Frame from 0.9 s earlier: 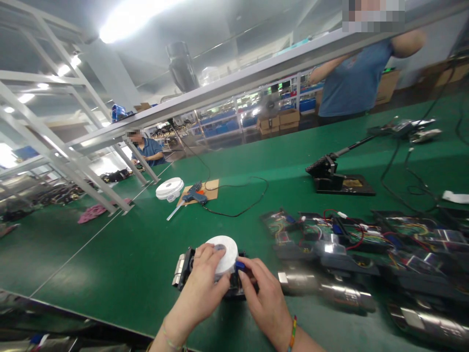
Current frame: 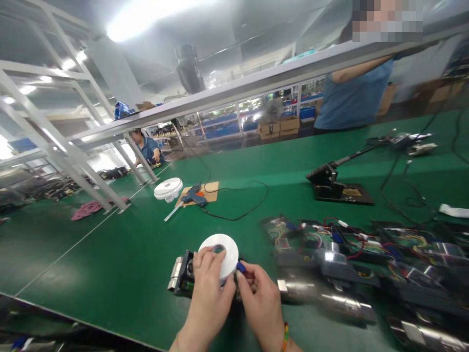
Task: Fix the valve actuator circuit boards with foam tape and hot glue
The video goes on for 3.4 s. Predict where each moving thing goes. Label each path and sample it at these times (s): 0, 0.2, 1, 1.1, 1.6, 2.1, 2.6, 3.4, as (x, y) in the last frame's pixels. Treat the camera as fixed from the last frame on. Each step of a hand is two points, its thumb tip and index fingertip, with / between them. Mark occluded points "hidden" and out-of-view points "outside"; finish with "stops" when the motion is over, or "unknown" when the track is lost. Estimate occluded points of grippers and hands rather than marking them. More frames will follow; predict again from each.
white foam tape roll: (218, 256) (213, 258) (141, 288) stops
small blue capacitor: (241, 268) (244, 266) (241, 262) (240, 264) (223, 290) (218, 296) (218, 296) (227, 294)
left hand: (225, 272)/(227, 255) (224, 273)/(218, 255) (214, 320)/(220, 299) (209, 300)/(210, 273) (215, 303)/(205, 262) (210, 303)/(206, 264) (216, 298)/(207, 263) (214, 291)/(206, 259)
right hand: (238, 271)/(235, 268) (240, 266)/(239, 268) (239, 264)/(244, 261) (238, 266)/(242, 265) (231, 293)/(221, 292) (229, 299)/(219, 294) (231, 297)/(217, 290) (236, 296)/(231, 300)

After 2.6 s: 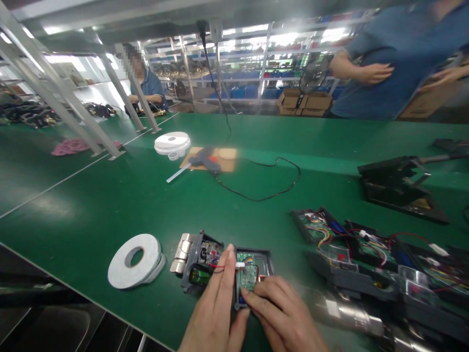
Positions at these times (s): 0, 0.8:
small blue capacitor: (243, 302) (252, 300)
left hand: (236, 301)/(232, 259) (232, 289)/(229, 252)
right hand: (259, 307)/(241, 295) (265, 305)/(259, 311)

